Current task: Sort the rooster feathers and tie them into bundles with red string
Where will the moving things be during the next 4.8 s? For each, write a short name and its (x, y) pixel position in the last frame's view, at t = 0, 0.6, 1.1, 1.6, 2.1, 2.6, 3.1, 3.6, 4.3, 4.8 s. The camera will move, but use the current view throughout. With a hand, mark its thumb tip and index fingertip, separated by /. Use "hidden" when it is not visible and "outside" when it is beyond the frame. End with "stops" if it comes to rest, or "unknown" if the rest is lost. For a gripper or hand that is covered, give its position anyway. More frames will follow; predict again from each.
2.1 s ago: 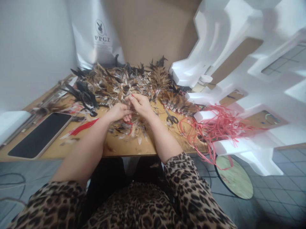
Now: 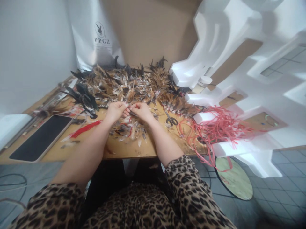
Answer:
brown and black feather bundle: (130, 104) (130, 106) (136, 104) (130, 105) (132, 100) (130, 99) (131, 105) (134, 99) (135, 101) (136, 102)
left hand: (130, 105)/(130, 109) (130, 113)/(129, 117) (132, 106)/(132, 110) (128, 111)/(128, 116) (130, 105)/(130, 106) (129, 106)/(129, 106) (132, 113)/(130, 117) (129, 107)/(128, 110) stops

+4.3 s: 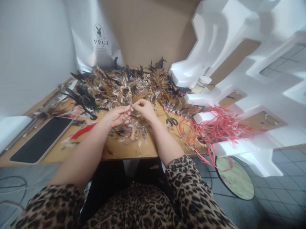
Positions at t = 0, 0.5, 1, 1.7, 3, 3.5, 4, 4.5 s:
brown and black feather bundle: (135, 102) (135, 103) (134, 103) (132, 102) (130, 103) (130, 103) (131, 106) (129, 107)
right hand: (132, 105)/(134, 107) (133, 107)/(135, 109) (132, 107)/(135, 109) (131, 108)/(134, 112) (133, 110)/(133, 111) (133, 109)/(131, 109) (132, 112)/(130, 113) (131, 113)/(130, 112)

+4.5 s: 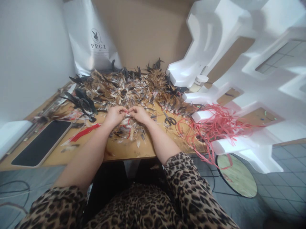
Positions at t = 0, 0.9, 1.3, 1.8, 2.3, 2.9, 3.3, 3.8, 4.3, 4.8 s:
brown and black feather bundle: (128, 108) (129, 106) (129, 106) (128, 103) (129, 101) (128, 102) (129, 101) (128, 101) (125, 100) (130, 101)
right hand: (130, 114)/(128, 113) (134, 113)/(134, 113) (135, 111)/(134, 111) (132, 106)/(132, 107) (129, 105)/(132, 110) (129, 108)/(132, 111) (128, 106)/(131, 109) (130, 108)/(132, 111) stops

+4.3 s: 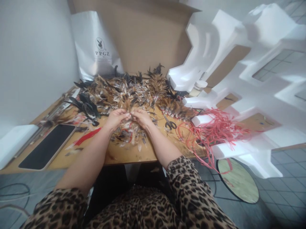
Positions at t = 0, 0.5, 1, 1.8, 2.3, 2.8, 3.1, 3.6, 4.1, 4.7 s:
brown and black feather bundle: (128, 106) (132, 106) (130, 105) (127, 104) (127, 104) (129, 106) (142, 101) (173, 106) stops
right hand: (131, 113)/(134, 115) (132, 114)/(132, 115) (131, 113)/(132, 114) (131, 112)/(132, 113) (130, 113)/(131, 113) (131, 112)/(134, 115) (144, 104)/(145, 108) (176, 108)/(176, 112) (173, 110)/(174, 103) (164, 109)/(169, 104)

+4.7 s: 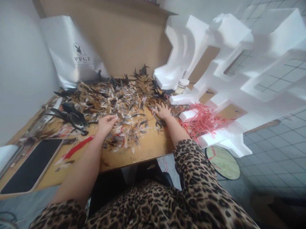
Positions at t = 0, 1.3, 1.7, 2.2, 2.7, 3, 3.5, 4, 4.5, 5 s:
small bunch of pale brown feathers: hidden (119, 131) (117, 131) (116, 132) (120, 114) (118, 116) (119, 118) stops
left hand: (119, 118)/(118, 118) (113, 115)/(114, 116) (113, 116)/(114, 117) (117, 117)/(117, 119) (118, 119)/(117, 117) (115, 117)/(114, 118) (118, 119)/(117, 121) (117, 118)/(117, 118) (120, 121)/(121, 120) (120, 123)/(120, 121)
right hand: (153, 109)/(157, 104) (128, 131)/(124, 132) (122, 130)/(121, 131) (121, 133)/(121, 133) (122, 111)/(123, 111) (120, 117)/(121, 117) (118, 122)/(120, 123) (120, 119)/(122, 120) (120, 117)/(120, 119) (120, 119)/(119, 120)

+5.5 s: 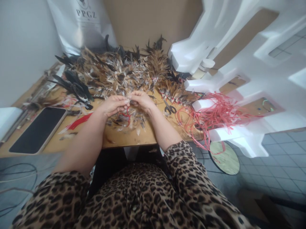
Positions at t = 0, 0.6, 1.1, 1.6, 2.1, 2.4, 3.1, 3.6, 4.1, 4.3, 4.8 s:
small bunch of pale brown feathers: (130, 98) (127, 98) (129, 99) (129, 94) (128, 93) (128, 93) (129, 93) (112, 83) (113, 84) (114, 85) (116, 87)
left hand: (129, 103)/(129, 103) (127, 100)/(127, 99) (128, 101)/(127, 100) (128, 100)/(129, 99) (127, 99)/(127, 98) (128, 99)/(128, 99) (129, 99)/(128, 99) (116, 90)/(116, 91) (116, 91)/(116, 91) (118, 92)/(117, 92) (120, 94)/(119, 93)
right hand: (127, 96)/(130, 98) (135, 115)/(132, 114) (137, 109)/(137, 109) (134, 91)/(135, 92) (134, 94)/(134, 92) (133, 94)/(133, 93) (128, 94)/(132, 98) (132, 93)/(133, 94) (128, 94)/(132, 95) (130, 94)/(132, 96) (127, 86)/(130, 88)

